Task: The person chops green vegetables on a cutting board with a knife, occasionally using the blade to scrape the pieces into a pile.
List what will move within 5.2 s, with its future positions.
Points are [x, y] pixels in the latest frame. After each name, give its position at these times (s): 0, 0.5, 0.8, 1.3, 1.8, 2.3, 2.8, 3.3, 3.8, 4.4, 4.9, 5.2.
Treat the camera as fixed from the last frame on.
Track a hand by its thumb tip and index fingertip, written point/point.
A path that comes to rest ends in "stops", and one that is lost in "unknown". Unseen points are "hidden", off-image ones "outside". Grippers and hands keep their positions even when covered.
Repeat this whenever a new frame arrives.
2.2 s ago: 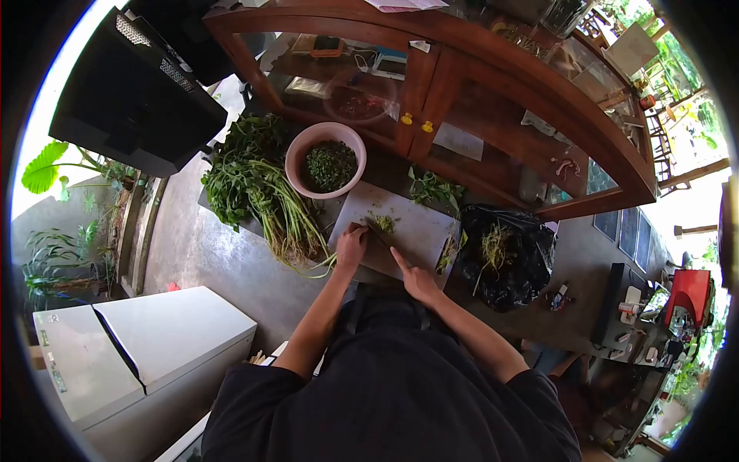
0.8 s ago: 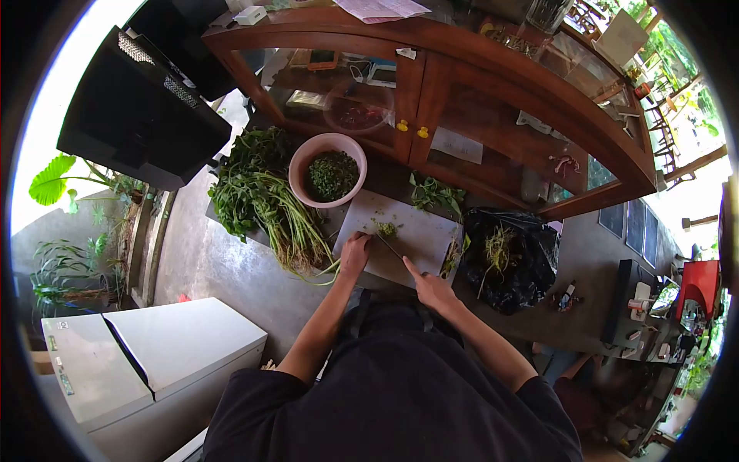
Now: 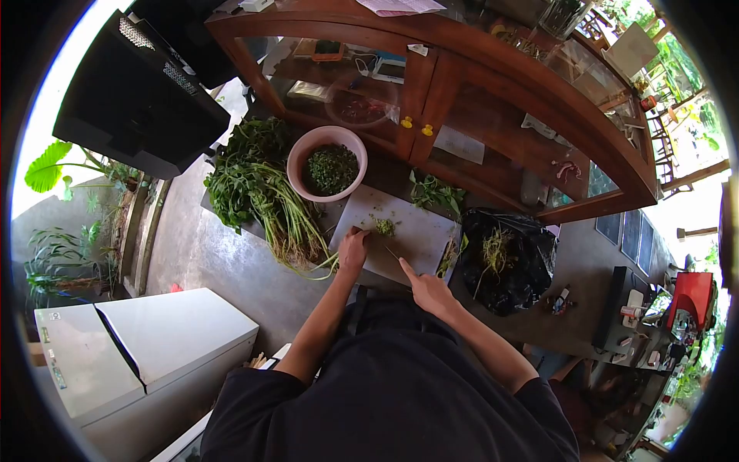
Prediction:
kitchen knife: [393, 254] [382, 243] [385, 245] [384, 245] [393, 248] stops

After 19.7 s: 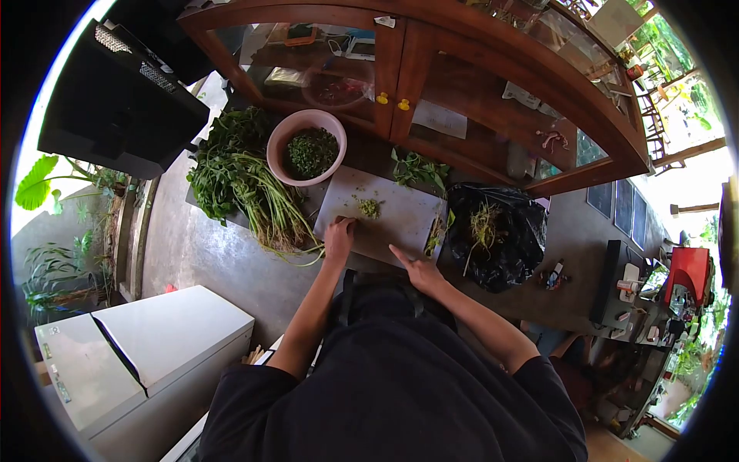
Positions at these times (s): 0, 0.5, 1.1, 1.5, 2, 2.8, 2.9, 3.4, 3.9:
right hand: [411, 263]/[393, 239] [408, 261]/[387, 236] [410, 258]/[391, 233] [400, 255]/[402, 238] [399, 260]/[410, 255] [400, 261]/[406, 254] [395, 256]/[400, 249] [398, 257]/[401, 248] [404, 257]/[406, 249]

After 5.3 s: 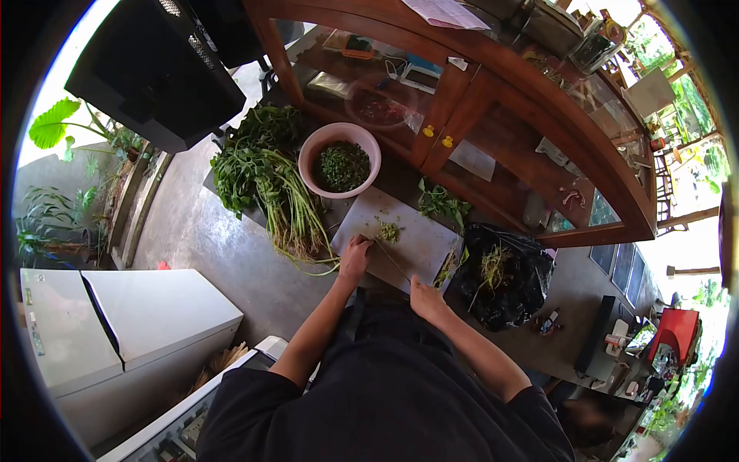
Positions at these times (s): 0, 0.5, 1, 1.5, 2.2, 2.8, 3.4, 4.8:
right hand: [416, 287]/[417, 283] [418, 288]/[419, 280] [419, 290]/[420, 283] [413, 285]/[419, 277] [414, 287]/[421, 281] [412, 285]/[415, 279] [414, 286]/[414, 275] [419, 281]/[424, 269]

